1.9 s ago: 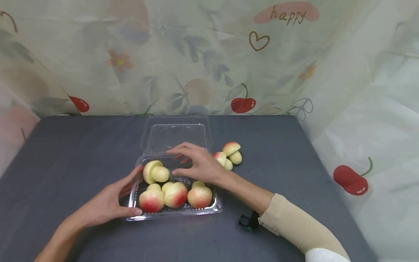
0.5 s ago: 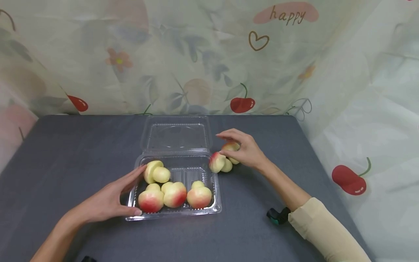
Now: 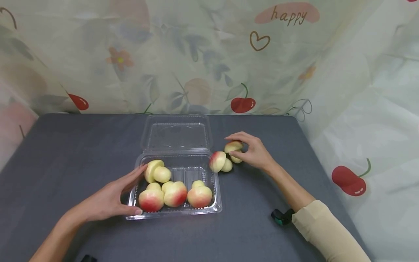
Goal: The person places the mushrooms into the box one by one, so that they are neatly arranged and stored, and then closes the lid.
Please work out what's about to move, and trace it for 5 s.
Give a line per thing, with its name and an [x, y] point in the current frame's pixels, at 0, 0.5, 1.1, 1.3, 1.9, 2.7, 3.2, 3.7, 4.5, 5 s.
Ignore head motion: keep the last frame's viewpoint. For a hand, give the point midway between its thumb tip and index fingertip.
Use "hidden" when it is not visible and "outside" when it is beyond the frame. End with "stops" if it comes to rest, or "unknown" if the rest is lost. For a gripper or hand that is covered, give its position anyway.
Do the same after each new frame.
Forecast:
yellow toy mushroom with red-tinted cap: [234, 151] [239, 151] [239, 150] [239, 150] [236, 145] [225, 146] [212, 149] [197, 158] [180, 166] [179, 168]
right hand: [227, 147] [234, 148] [235, 150] [236, 150] [235, 145] [225, 147] [213, 150] [199, 158] [182, 166] [181, 168]

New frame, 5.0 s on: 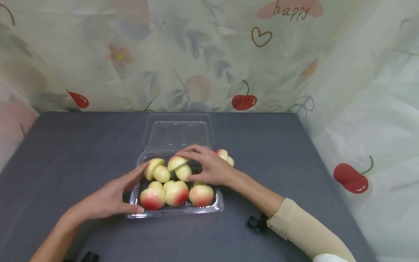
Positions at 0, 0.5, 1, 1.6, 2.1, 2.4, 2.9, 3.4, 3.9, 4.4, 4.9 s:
right hand: [182, 167] [182, 168] [183, 170] [189, 165] [203, 156] [210, 153] [220, 155] [223, 161] [223, 161] [227, 158] [229, 155]

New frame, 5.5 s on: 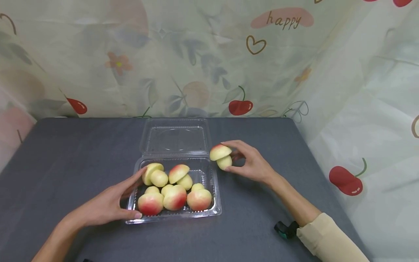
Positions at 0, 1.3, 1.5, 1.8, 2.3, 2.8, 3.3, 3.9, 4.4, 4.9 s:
yellow toy mushroom with red-tinted cap: [221, 156] [201, 166] [200, 168] [198, 169] [198, 172] stops
right hand: [223, 156] [203, 166] [201, 168] [200, 170] [198, 172] [200, 169] [204, 159] [206, 150] [208, 145] [208, 145]

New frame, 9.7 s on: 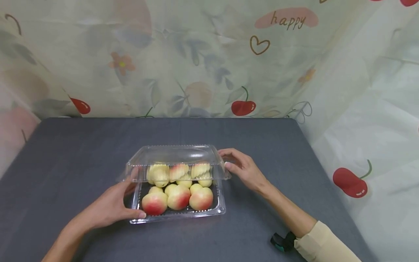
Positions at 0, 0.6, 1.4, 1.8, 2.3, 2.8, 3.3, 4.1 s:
clear plastic box's hinged lid: [177, 163] [178, 173] [178, 185] stops
left hand: [147, 185] [144, 183] [139, 197] [141, 197] stops
right hand: [220, 159] [220, 167] [220, 175] [220, 181] [220, 188] [219, 189] stops

